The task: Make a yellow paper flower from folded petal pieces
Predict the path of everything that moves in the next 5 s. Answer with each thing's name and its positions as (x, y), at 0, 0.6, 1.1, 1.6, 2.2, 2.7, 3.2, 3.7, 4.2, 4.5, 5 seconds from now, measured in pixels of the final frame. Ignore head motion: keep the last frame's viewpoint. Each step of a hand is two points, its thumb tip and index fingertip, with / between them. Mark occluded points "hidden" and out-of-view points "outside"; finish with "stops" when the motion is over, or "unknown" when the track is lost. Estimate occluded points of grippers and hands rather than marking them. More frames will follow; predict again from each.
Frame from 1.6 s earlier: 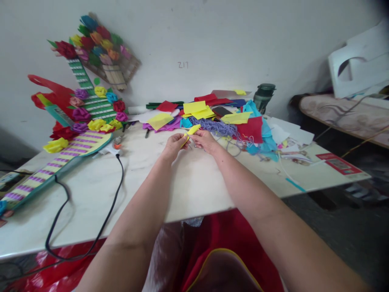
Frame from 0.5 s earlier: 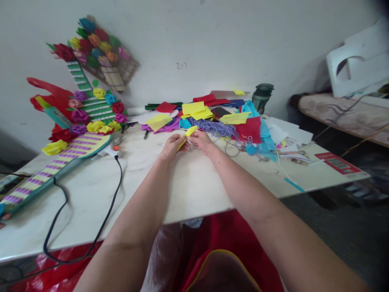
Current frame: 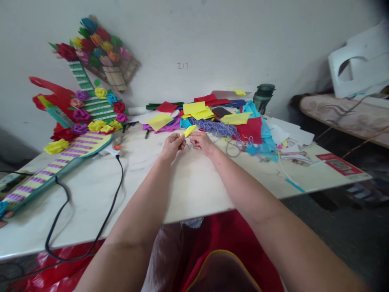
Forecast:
folded yellow paper petal bundle with string: (187, 135) (185, 136) (188, 145) (192, 145) (196, 148) (195, 142) (184, 136) stops
left hand: (187, 134)/(183, 139) (184, 136)/(181, 140) (190, 145)/(185, 148) (192, 145)/(186, 150) (195, 149)/(190, 152) (192, 143)/(189, 146) (182, 137)/(185, 136) stops
right hand: (188, 137)/(191, 140) (185, 142)/(184, 145) (188, 140)/(188, 141) (190, 140)/(192, 142) (190, 142)/(193, 144) (192, 142)/(195, 142) (186, 140)/(186, 142) (188, 141)/(185, 142) (190, 141)/(188, 143) (188, 138)/(186, 138) (186, 138)/(184, 136)

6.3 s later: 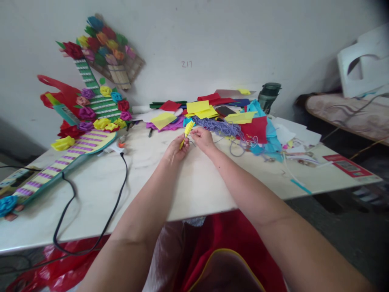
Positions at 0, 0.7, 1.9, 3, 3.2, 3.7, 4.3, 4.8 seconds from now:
folded yellow paper petal bundle with string: (187, 134) (182, 132) (188, 135) (190, 139) (191, 139) (191, 140) stops
left hand: (184, 135)/(186, 134) (180, 135)/(181, 133) (185, 136)/(188, 133) (190, 139)/(192, 138) (190, 140)/(192, 139) (191, 139)/(191, 141) (192, 142)/(190, 141) (195, 146)/(192, 143)
right hand: (190, 135)/(189, 134) (188, 137)/(187, 140) (187, 137)/(188, 135) (192, 137)/(195, 138) (193, 137)/(196, 138) (190, 138)/(195, 138) (189, 140)/(195, 140) (190, 141)/(192, 141)

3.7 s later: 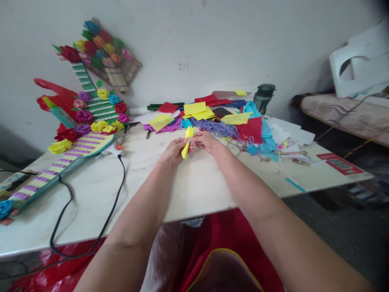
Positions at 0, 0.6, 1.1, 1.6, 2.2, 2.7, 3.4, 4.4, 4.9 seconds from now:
folded yellow paper petal bundle with string: (188, 141) (186, 142) (186, 143) (185, 143) (186, 140) (187, 141) (184, 141) (197, 142) (198, 143)
left hand: (188, 141)/(188, 142) (190, 143)/(188, 143) (192, 147)/(190, 144) (191, 145)/(189, 144) (190, 142)/(191, 139) (191, 142)/(192, 140) (188, 142)/(189, 140) (203, 144)/(202, 145) (205, 146)/(202, 147)
right hand: (187, 139)/(192, 139) (186, 141)/(192, 141) (187, 142)/(190, 142) (189, 139)/(191, 140) (199, 125)/(197, 127) (201, 127)/(200, 128) (190, 139)/(188, 143) (197, 138)/(196, 142) (197, 138)/(196, 142)

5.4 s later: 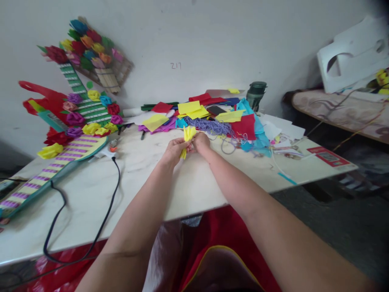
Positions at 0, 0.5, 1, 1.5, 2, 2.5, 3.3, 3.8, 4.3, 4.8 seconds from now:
folded yellow paper petal bundle with string: (187, 140) (178, 141) (180, 141) (178, 141) (180, 139) (187, 147) (183, 139) (182, 140) (184, 142) (187, 143)
left hand: (193, 143)/(191, 144) (182, 142)/(182, 142) (183, 145)/(185, 140) (183, 144)/(180, 142) (181, 145)/(178, 142) (183, 152)/(186, 148) (188, 142)/(186, 140) (182, 140)/(184, 138) (184, 143)/(186, 141) (188, 144)/(191, 139)
right hand: (190, 138)/(190, 140) (183, 140)/(184, 145) (184, 141)/(187, 144) (185, 145)/(187, 147) (183, 145)/(185, 149) (185, 141)/(184, 143) (187, 143)/(189, 144) (185, 137)/(190, 141) (184, 139)/(189, 142) (189, 134)/(190, 137)

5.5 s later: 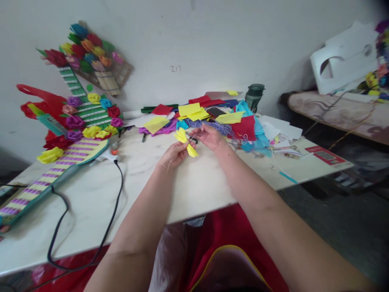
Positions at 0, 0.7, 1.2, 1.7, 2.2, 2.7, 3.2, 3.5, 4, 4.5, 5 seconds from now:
folded yellow paper petal bundle with string: (187, 143) (203, 148) (197, 143) (183, 142) (186, 145) (185, 144) (185, 145) (185, 145) (186, 146) (187, 148) (188, 150)
left hand: (188, 144)/(190, 141) (208, 150)/(208, 148) (200, 144)/(201, 142) (184, 142)/(187, 139) (188, 145)/(189, 144) (187, 145)/(189, 142) (188, 147)/(190, 144) (190, 148)/(189, 146) (191, 146)/(181, 136) (193, 148)/(187, 142) (190, 150)/(187, 144)
right hand: (202, 124)/(204, 131) (200, 122)/(199, 130) (201, 124)/(202, 131) (192, 138)/(191, 137) (191, 145)/(190, 146) (193, 141)/(192, 142) (192, 140)/(192, 140) (191, 142)/(191, 141) (189, 143)/(190, 142) (189, 143)/(190, 143) (189, 145)/(189, 146)

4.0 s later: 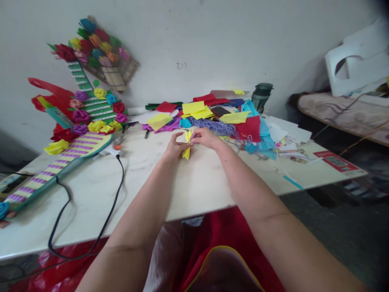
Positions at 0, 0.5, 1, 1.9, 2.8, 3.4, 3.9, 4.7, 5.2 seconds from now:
left hand: (193, 144)/(183, 134) (194, 146)/(188, 141) (192, 148)/(188, 142) (193, 148)/(190, 148) (193, 148)/(192, 148) (192, 148)/(190, 148) (186, 145)/(185, 145) stops
right hand: (191, 142)/(192, 141) (191, 141)/(191, 141) (191, 143)/(190, 144) (191, 144)/(191, 144) (192, 134)/(192, 134) (208, 126)/(208, 127) (209, 125)/(208, 127) (195, 116)/(195, 115) (187, 140)/(187, 143)

